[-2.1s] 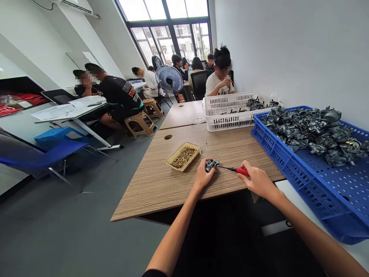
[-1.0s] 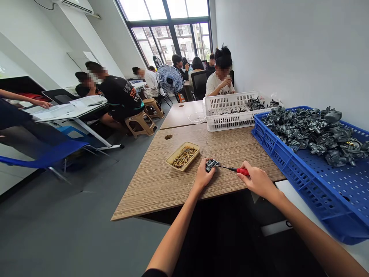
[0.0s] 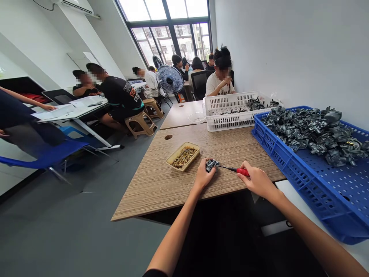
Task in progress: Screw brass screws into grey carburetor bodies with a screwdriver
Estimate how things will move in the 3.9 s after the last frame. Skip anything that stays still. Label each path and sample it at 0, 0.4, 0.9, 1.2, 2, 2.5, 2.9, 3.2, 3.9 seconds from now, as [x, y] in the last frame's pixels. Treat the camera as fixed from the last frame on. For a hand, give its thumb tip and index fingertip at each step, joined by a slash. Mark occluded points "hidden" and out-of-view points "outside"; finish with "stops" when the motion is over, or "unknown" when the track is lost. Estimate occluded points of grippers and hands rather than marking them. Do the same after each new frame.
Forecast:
red-handled screwdriver: [236, 170] [237, 170] [237, 171] [236, 171] [241, 162] [241, 163] [232, 155] stops
grey carburetor body: [210, 165] [211, 165] [211, 165] [211, 165] [212, 165] [213, 165] [209, 163] [207, 164] [232, 163]
left hand: [214, 167]/[213, 160] [214, 166]/[213, 160] [214, 166]/[213, 160] [214, 166]/[213, 160] [216, 166]/[214, 160] [216, 167]/[215, 161] [211, 164]/[208, 158] [202, 160]/[201, 157] [202, 161]/[204, 159]
right hand: [239, 174]/[242, 173] [239, 174]/[242, 174] [239, 174]/[242, 174] [239, 174]/[242, 174] [243, 166]/[245, 165] [246, 166]/[245, 164] [219, 172]/[218, 156] [208, 170]/[207, 155] [229, 172]/[230, 157]

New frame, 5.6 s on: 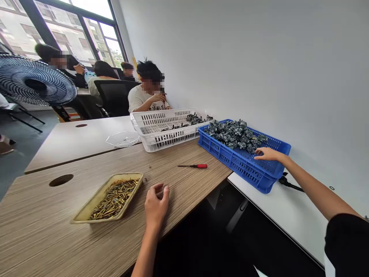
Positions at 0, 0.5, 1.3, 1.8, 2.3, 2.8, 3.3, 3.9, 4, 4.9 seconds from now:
grey carburetor body: hidden hidden [251, 144] [191, 173] [173, 184] [169, 183] stops
left hand: [168, 186]/[164, 185] [169, 186]/[165, 185] [168, 185]/[165, 184] [166, 185]/[164, 184] [173, 184]/[168, 179] [164, 183]/[164, 181] [167, 182]/[161, 180] [160, 187]/[155, 181] [149, 187]/[148, 183] [119, 197]/[122, 196]
right hand: [256, 158]/[256, 155] [252, 171]/[251, 166] [247, 149]/[249, 138] [189, 179]/[186, 162] [174, 194]/[171, 173] [201, 182]/[198, 174] [204, 182]/[200, 178] stops

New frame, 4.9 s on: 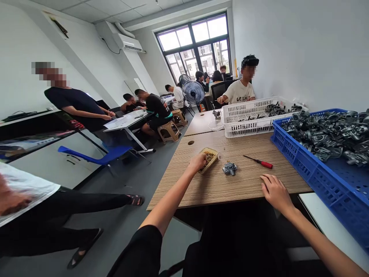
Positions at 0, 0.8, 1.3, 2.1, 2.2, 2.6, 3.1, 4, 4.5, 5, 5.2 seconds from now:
left hand: [204, 161]/[205, 161] [197, 157]/[198, 157] [196, 162]/[197, 162] [195, 163]/[197, 163] [195, 162]/[197, 162] [196, 163]/[198, 164] [195, 166]/[197, 166] [199, 155]/[200, 156] stops

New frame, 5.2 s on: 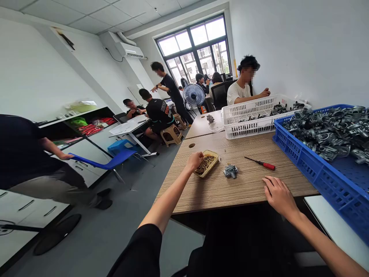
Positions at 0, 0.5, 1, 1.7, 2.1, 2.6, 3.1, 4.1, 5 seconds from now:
left hand: [202, 157]/[203, 157] [203, 157]/[204, 157] [205, 156]/[205, 158] [230, 162]/[231, 164] [258, 184]/[256, 186] [257, 185]/[254, 188] [255, 185]/[253, 191] [201, 212]/[206, 217] [236, 221]/[238, 232]
right hand: [266, 186]/[262, 179] [266, 185]/[262, 179] [266, 185]/[262, 179] [261, 184]/[260, 176] [254, 184]/[254, 185] [255, 186]/[254, 187] [254, 188]/[254, 192] [210, 167]/[210, 169] [238, 225]/[237, 229]

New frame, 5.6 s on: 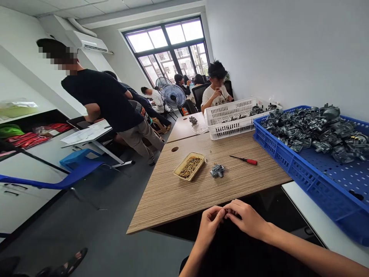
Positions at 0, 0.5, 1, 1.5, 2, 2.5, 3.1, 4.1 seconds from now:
red-handled screwdriver: [245, 160] [245, 160] [245, 160] [245, 160] [245, 160] [245, 159] [237, 163] [235, 165]
left hand: [226, 209]/[228, 215] [219, 171]/[219, 172] [219, 171]/[219, 172] [219, 172]/[219, 174] [219, 171]/[221, 170] [218, 171]/[220, 169] [220, 172]/[218, 161] [219, 171]/[219, 163]
right hand: [228, 215]/[222, 214] [248, 181]/[243, 179] [248, 181]/[244, 180] [247, 182]/[244, 180] [247, 177]/[243, 175] [251, 162]/[250, 162] [246, 164]/[239, 161] [239, 165]/[237, 162]

